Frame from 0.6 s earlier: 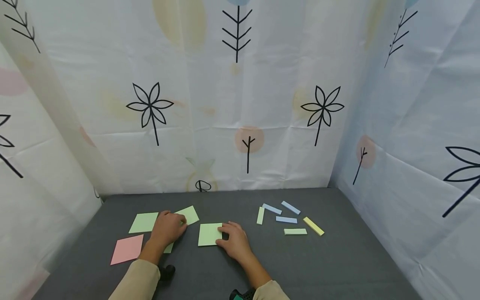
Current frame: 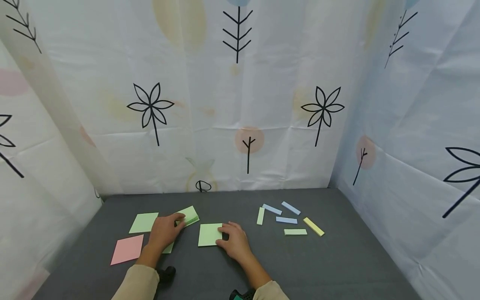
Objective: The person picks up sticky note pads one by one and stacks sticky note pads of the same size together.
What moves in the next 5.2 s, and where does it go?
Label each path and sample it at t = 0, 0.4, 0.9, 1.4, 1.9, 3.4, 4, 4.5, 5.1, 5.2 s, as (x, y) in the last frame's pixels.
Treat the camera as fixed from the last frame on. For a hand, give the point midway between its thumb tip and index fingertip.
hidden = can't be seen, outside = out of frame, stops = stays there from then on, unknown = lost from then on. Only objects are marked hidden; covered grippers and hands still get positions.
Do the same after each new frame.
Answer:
green square sticky note pad: (187, 217) (187, 217) (187, 217) (186, 217) (184, 218) (201, 233) (205, 234) (205, 234) (211, 233) (211, 233)
left hand: (182, 221) (182, 221) (180, 217) (178, 217) (171, 213) (192, 225) (199, 227) (196, 224) (202, 224) (202, 224)

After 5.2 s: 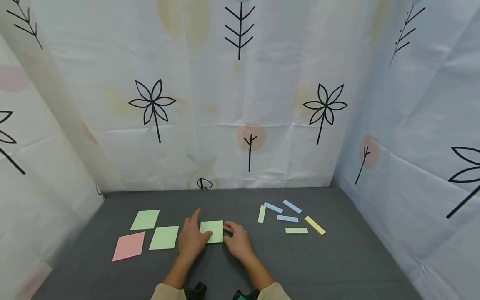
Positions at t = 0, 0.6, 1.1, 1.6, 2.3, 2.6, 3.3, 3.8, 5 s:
green square sticky note pad: (164, 238) (164, 238) (164, 238) (164, 238) (164, 238) (164, 238) (164, 238) (165, 238) (178, 223)
left hand: (203, 222) (203, 222) (204, 222) (204, 222) (195, 226) (188, 228) (172, 239) (169, 240) (180, 229)

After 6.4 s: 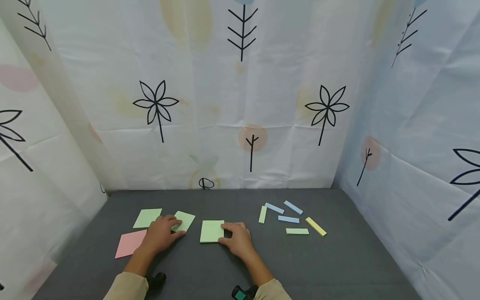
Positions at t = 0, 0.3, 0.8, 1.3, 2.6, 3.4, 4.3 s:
left hand: (181, 229) (181, 230) (181, 226) (180, 227) (179, 226) (176, 224) (172, 215)

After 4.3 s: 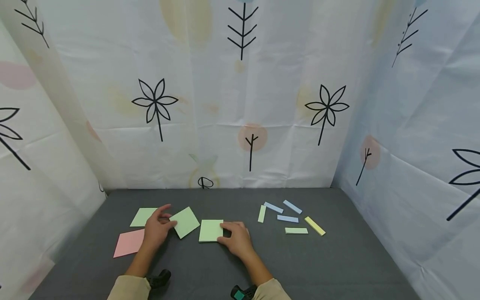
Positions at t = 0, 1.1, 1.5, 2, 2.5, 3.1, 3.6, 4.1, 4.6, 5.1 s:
green square sticky note pad: (185, 223) (204, 232) (205, 231) (208, 231) stops
left hand: (171, 215) (192, 220) (195, 220) (201, 220) (203, 219) (205, 220) (206, 220) (205, 221) (202, 221) (188, 231)

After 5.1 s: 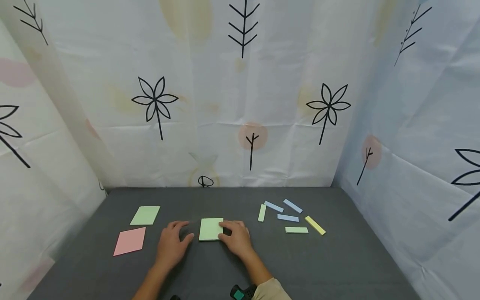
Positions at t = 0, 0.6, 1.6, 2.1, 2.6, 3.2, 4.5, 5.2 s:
pink square sticky note pad: (130, 241) (131, 241) (154, 237) (168, 231) stops
left hand: (188, 230) (145, 241) (159, 242) (171, 236) (175, 233) (171, 232) (168, 233) (159, 232)

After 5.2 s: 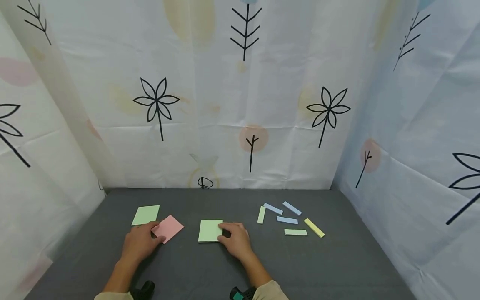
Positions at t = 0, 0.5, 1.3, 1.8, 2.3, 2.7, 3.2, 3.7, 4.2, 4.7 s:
pink square sticky note pad: (167, 229) (167, 228) (173, 226) (183, 223) (197, 227) (201, 227) (203, 228) (206, 228) stops
left hand: (159, 233) (156, 227) (158, 219) (167, 219) (183, 220) (188, 221) (195, 221) (199, 222) stops

